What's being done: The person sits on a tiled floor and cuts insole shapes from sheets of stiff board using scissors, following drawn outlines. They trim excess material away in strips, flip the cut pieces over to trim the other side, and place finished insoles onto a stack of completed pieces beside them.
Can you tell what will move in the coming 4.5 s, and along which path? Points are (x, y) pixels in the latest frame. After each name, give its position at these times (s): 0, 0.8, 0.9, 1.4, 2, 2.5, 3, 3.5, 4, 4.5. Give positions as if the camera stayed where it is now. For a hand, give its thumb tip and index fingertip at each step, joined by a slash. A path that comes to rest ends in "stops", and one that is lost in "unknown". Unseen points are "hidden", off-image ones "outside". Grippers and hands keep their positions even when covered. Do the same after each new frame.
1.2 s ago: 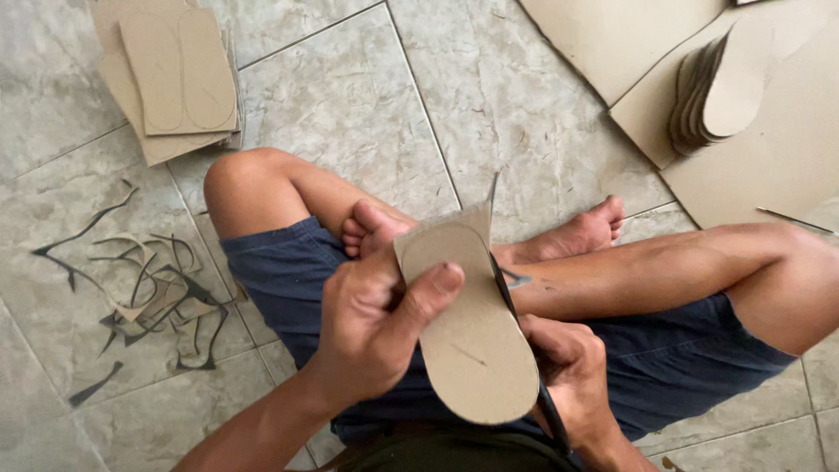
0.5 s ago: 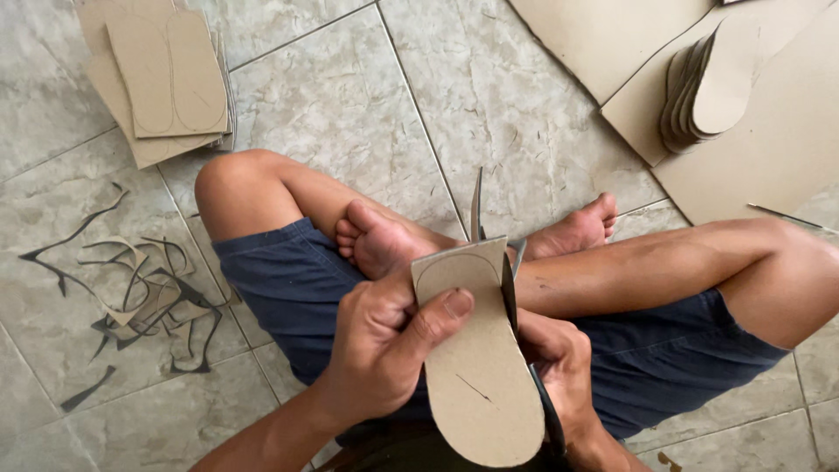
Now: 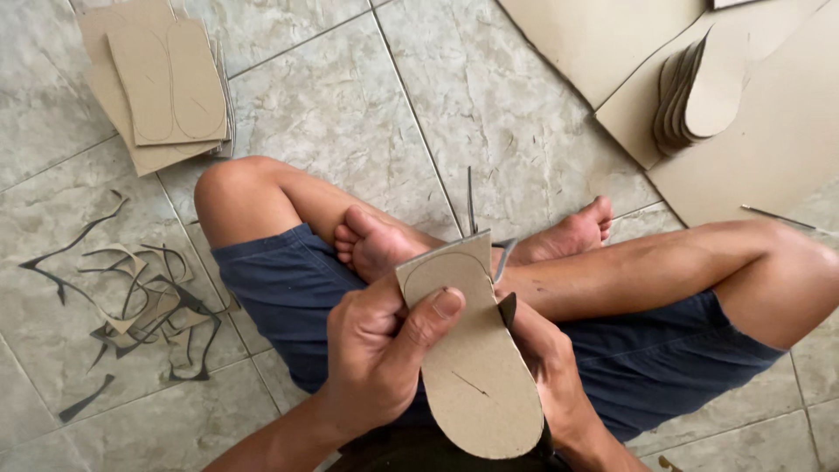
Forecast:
tan and black board insole: (469, 351) (467, 369) (464, 371) (438, 378) (390, 353) (395, 322) (386, 309) (370, 278) (372, 269) (379, 256)
black scissors: (514, 328) (512, 350) (512, 352) (511, 352) (509, 341) (514, 333) (511, 339) (505, 339) stops
curved board offcut strip: hidden hidden hidden (497, 263) (486, 241) (492, 233) (493, 235) (494, 233) (496, 232) (505, 231)
left hand: (452, 296)/(471, 274) (455, 311)/(472, 294) (454, 312)/(474, 296) (450, 323)/(467, 328) (420, 244)/(445, 265) (443, 297)/(473, 303) (442, 295)/(463, 304) (426, 287)/(435, 305) (438, 293)/(448, 305) (429, 293)/(437, 295)
right hand: (485, 366)/(480, 280) (472, 373)/(487, 346) (475, 363)/(483, 341) (485, 380)/(488, 345) (484, 391)/(476, 349) (508, 378)/(485, 312) (499, 382)/(490, 333) (495, 384)/(477, 334) (509, 392)/(481, 335) (493, 397)/(498, 359)

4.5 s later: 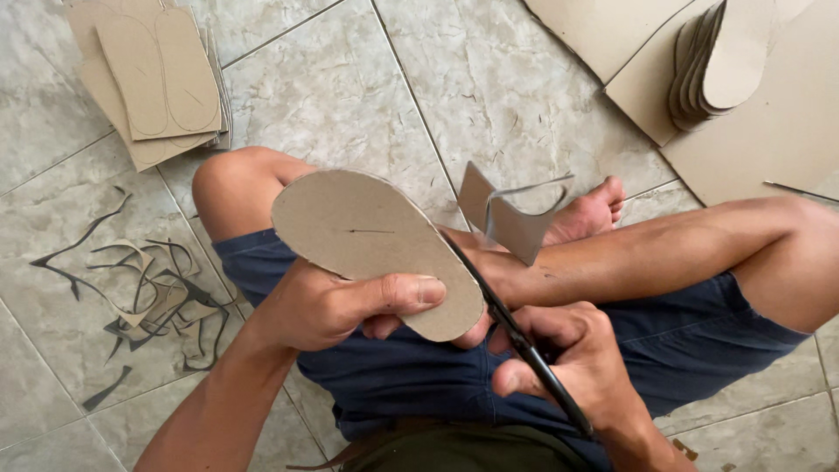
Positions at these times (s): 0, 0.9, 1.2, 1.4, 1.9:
tan and black board insole: (378, 248) (477, 270) (473, 254) (486, 252) (523, 239)
black scissors: (514, 333) (529, 301) (560, 263) (577, 248) (591, 261)
curved board offcut strip: (507, 218) (541, 214) stops
left hand: (430, 284)/(439, 286) (457, 264)/(475, 236) (454, 256)/(474, 240) (472, 258)/(488, 225) (504, 229)/(524, 219)
right hand: (500, 386)/(506, 347) (496, 308)/(499, 284) (533, 271)/(522, 278) (555, 258)/(533, 267) (541, 276)/(539, 257)

